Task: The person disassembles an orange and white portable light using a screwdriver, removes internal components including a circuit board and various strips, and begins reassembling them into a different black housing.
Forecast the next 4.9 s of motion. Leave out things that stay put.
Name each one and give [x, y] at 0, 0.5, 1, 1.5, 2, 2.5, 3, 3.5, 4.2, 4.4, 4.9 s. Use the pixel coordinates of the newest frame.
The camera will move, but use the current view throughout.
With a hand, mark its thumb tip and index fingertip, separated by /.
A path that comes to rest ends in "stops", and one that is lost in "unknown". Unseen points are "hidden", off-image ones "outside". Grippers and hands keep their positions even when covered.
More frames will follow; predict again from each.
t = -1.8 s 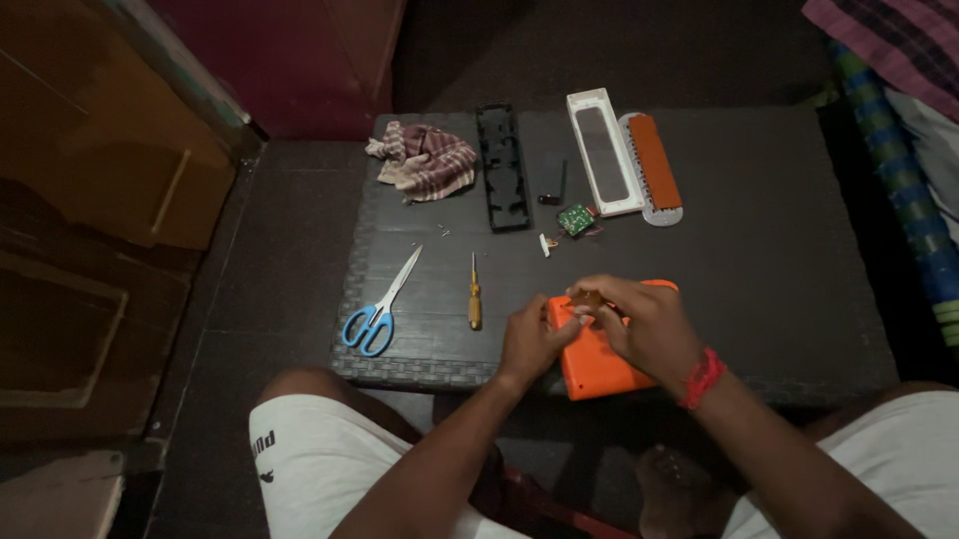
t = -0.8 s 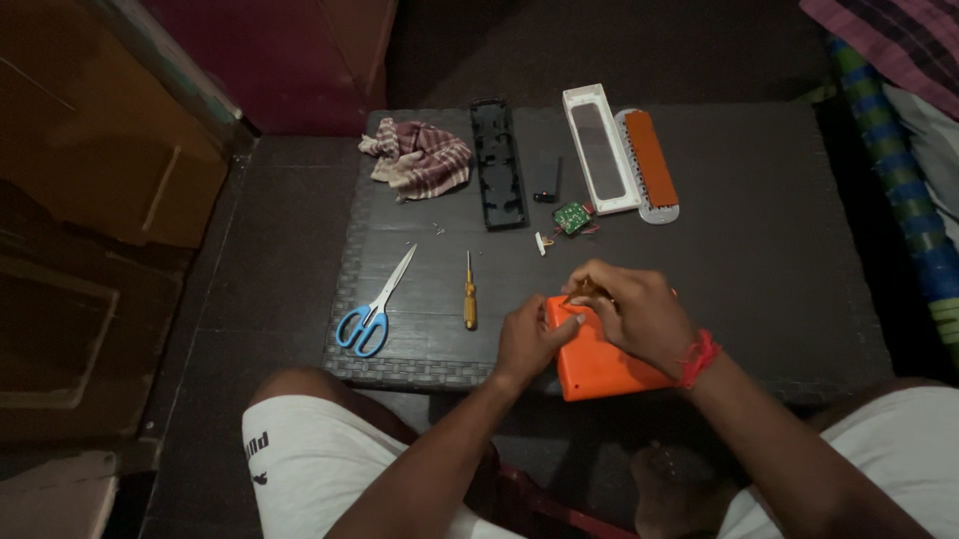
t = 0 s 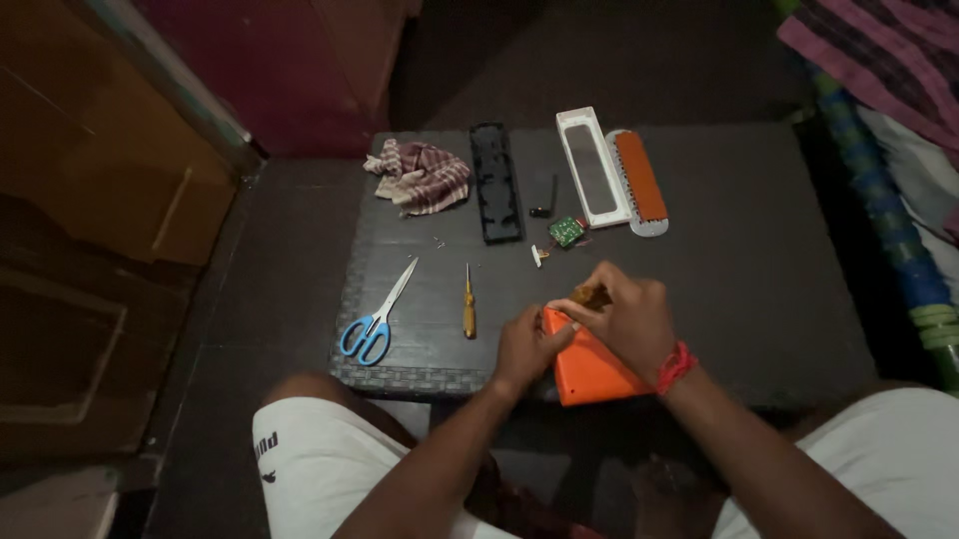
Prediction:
orange and grey portable light: [602, 353] [604, 314] [568, 280] [570, 314] [554, 313] stops
long yellow screwdriver: [589, 296] [764, 267] [718, 303] [720, 294] [716, 316] [716, 316] [716, 316] [716, 316] [723, 298] [719, 294] [741, 269]
short amber screwdriver: [469, 304] [469, 304] [469, 304] [469, 304] [469, 304] [473, 296] [584, 321] [689, 303] [704, 304] [708, 300] [728, 310]
left hand: [576, 329]/[553, 324] [554, 309]/[544, 316] [550, 319]/[526, 311] [572, 361]/[572, 347] [566, 350]/[562, 332] [478, 303]/[465, 305] [581, 344]/[562, 334] [554, 329]/[552, 300] [552, 353]/[525, 296] [555, 357]/[530, 296] [563, 367]/[533, 302]
right hand: [553, 307]/[587, 293] [784, 250]/[789, 266] [713, 325]/[721, 328] [702, 327]/[722, 317] [607, 359]/[594, 316] [615, 340]/[603, 310] [596, 323]/[594, 302] [678, 312]/[686, 298] [694, 316]/[724, 291] [704, 313]/[722, 305] [695, 302]/[729, 271]

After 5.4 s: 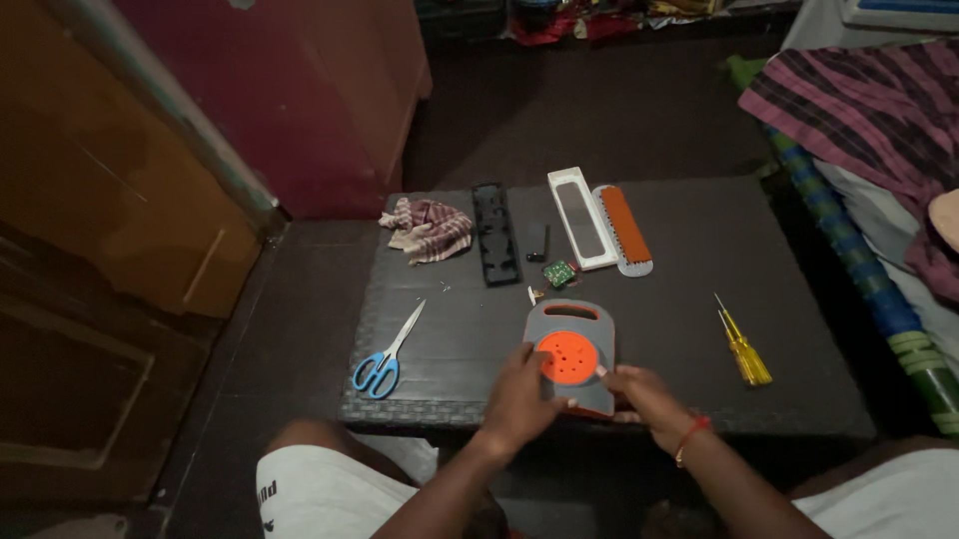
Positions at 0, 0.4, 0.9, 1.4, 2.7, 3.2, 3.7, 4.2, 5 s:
orange and grey portable light: [569, 356] [587, 344] [595, 341] [610, 354] [750, 270] [835, 236] [857, 161] [886, 152] [886, 152]
left hand: [570, 404]/[548, 354] [564, 368]/[527, 325] [560, 356]/[573, 348] [553, 352]/[583, 367] [640, 301]/[659, 289] [697, 293]/[689, 278] [688, 292]/[689, 276] [690, 295]/[690, 280] [589, 364]/[589, 324]
right hand: [600, 374]/[596, 378] [626, 352]/[616, 347] [649, 346]/[620, 345] [648, 378]/[636, 358] [762, 305]/[737, 297] [841, 279]/[818, 277] [841, 201]/[844, 201] [858, 234]/[862, 240] [732, 351]/[733, 318]

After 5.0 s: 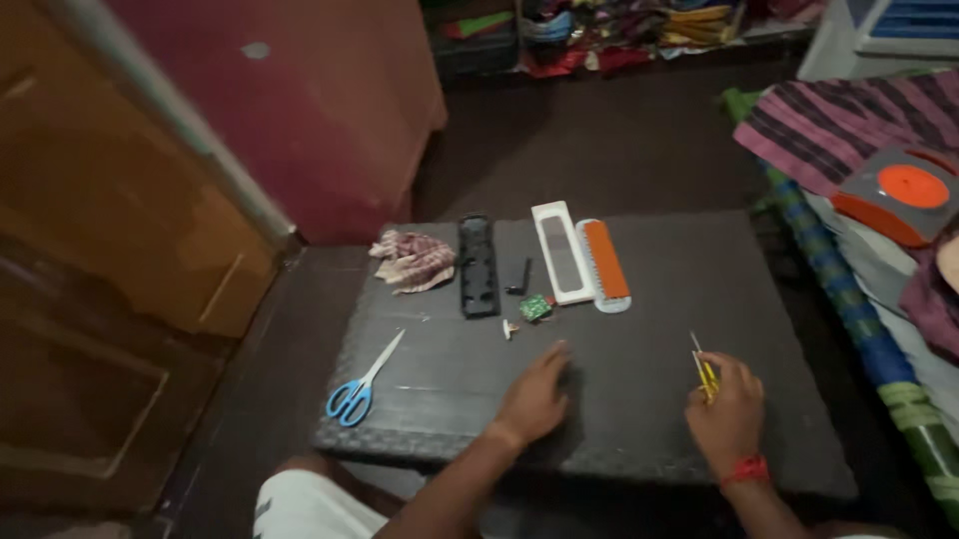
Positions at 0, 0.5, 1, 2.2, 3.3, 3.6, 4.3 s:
short amber screwdriver: [703, 380] [691, 398] stops
long black plastic housing: [478, 266] [478, 266] [478, 266] [539, 368] [519, 394] [522, 386] [542, 422]
dark rectangular battery: [517, 274] [517, 274] [517, 274] [517, 274] [517, 288] [561, 333] [611, 444]
left hand: [563, 394]/[565, 354] [453, 422]/[439, 391] [424, 375]/[421, 366] [514, 432]/[512, 378] [495, 411]/[496, 382] [499, 417]/[506, 395] [523, 434]/[523, 420]
right hand: [702, 388]/[703, 354] [554, 376]/[543, 346] [446, 364]/[447, 329] [559, 444]/[566, 424] [531, 283]/[528, 267] [566, 356]/[571, 329] [634, 435]/[594, 428]

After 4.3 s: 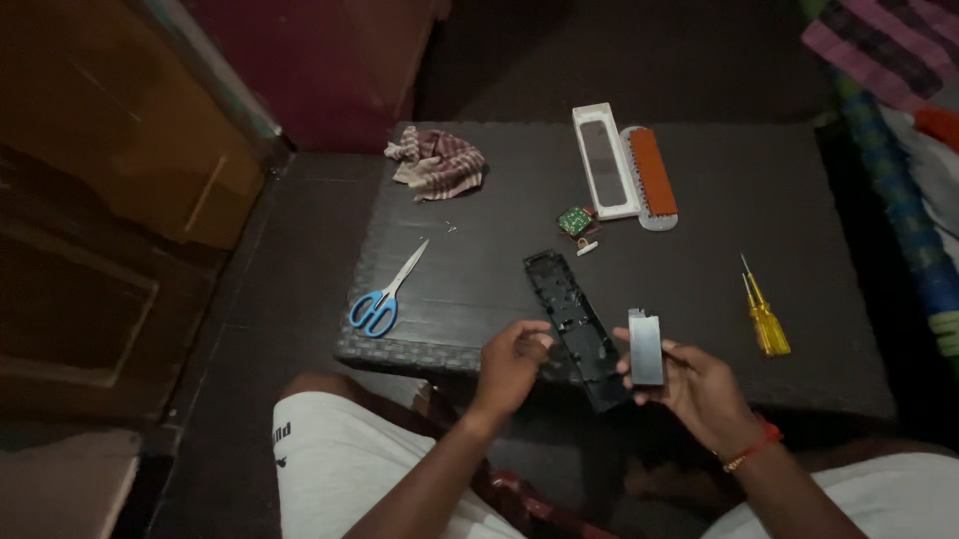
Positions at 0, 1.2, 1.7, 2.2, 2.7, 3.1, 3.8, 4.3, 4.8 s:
dark rectangular battery: [646, 349] [583, 309] [576, 314] [567, 316] [566, 312] [571, 319] [568, 337] stops
left hand: [548, 340]/[548, 327] [546, 320]/[549, 307] [543, 313]/[537, 298] [560, 323]/[571, 313] [554, 316]/[562, 294] [558, 316]/[565, 294] [547, 330]/[534, 334] stops
right hand: [670, 340]/[624, 334] [599, 311]/[573, 307] [580, 345]/[594, 312] [594, 353]/[580, 317] [568, 339]/[571, 314] [592, 323]/[575, 321] [597, 330]/[583, 316] [570, 357]/[583, 326] [571, 363]/[584, 326]

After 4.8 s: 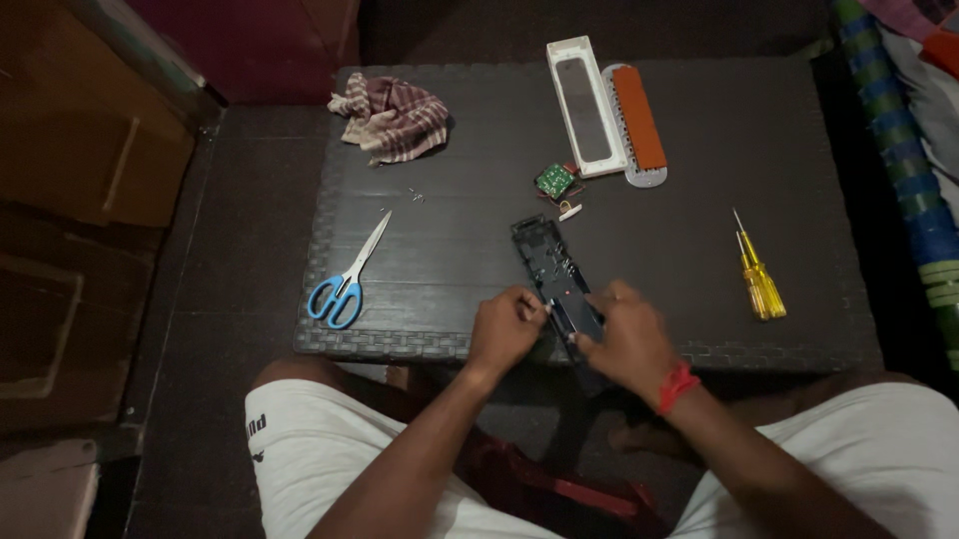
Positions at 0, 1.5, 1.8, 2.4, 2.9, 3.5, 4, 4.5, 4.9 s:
dark rectangular battery: [580, 319] [579, 333] [574, 335] [566, 340] stops
green circuit board with wires: [556, 181] [556, 181] [556, 181] [556, 181] [559, 188] [532, 268] [531, 283] [541, 261] [532, 267]
left hand: [545, 308]/[536, 309] [545, 307]/[538, 313] [542, 306]/[537, 314] [534, 308]/[531, 316] [519, 290]/[517, 294] [510, 269]/[542, 273] [521, 279]/[529, 271] [506, 286]/[510, 276] [512, 292]/[513, 280]
right hand: [575, 344]/[587, 302] [568, 297]/[599, 315] [567, 294]/[595, 309] [579, 259]/[612, 276] [565, 204]/[570, 181] [565, 274]/[556, 268] [534, 309]/[534, 251] [542, 291]/[540, 231] [543, 286]/[527, 234]

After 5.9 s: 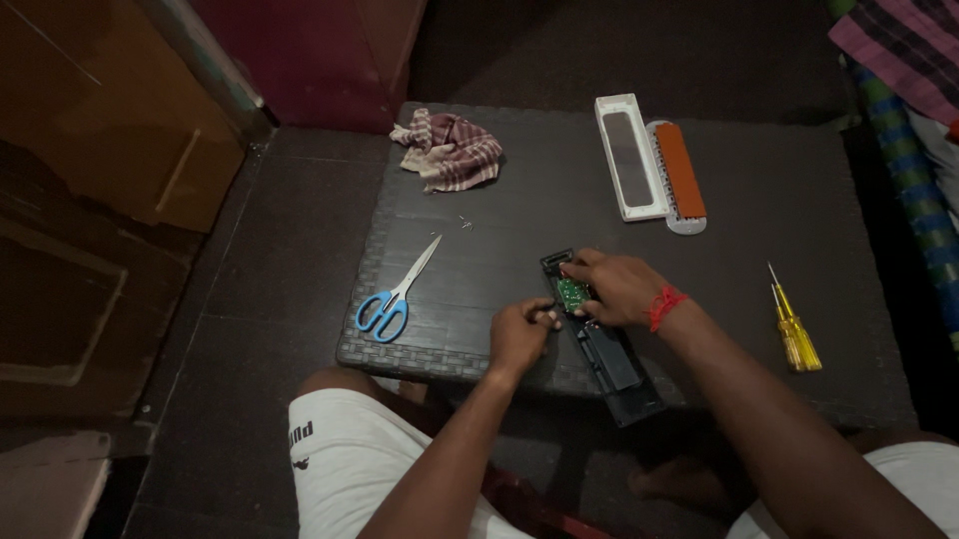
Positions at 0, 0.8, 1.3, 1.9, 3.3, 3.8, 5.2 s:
long black plastic housing: [601, 337] [600, 338] [601, 339] [600, 339] [619, 335] [622, 332] [613, 341]
green circuit board with wires: [572, 293] [571, 297] [570, 297] [573, 298] [619, 301] [618, 302] [603, 307]
left hand: [551, 313]/[552, 300] [559, 297]/[555, 312] [558, 300]/[557, 311] [554, 300]/[557, 310] [606, 323]/[593, 277] [605, 325]/[593, 274] [594, 319]/[586, 285]
right hand: [584, 315]/[567, 266] [587, 314]/[567, 272] [585, 313]/[566, 271] [587, 315]/[567, 268] [616, 329]/[611, 263] [620, 328]/[611, 263] [602, 333]/[592, 279]

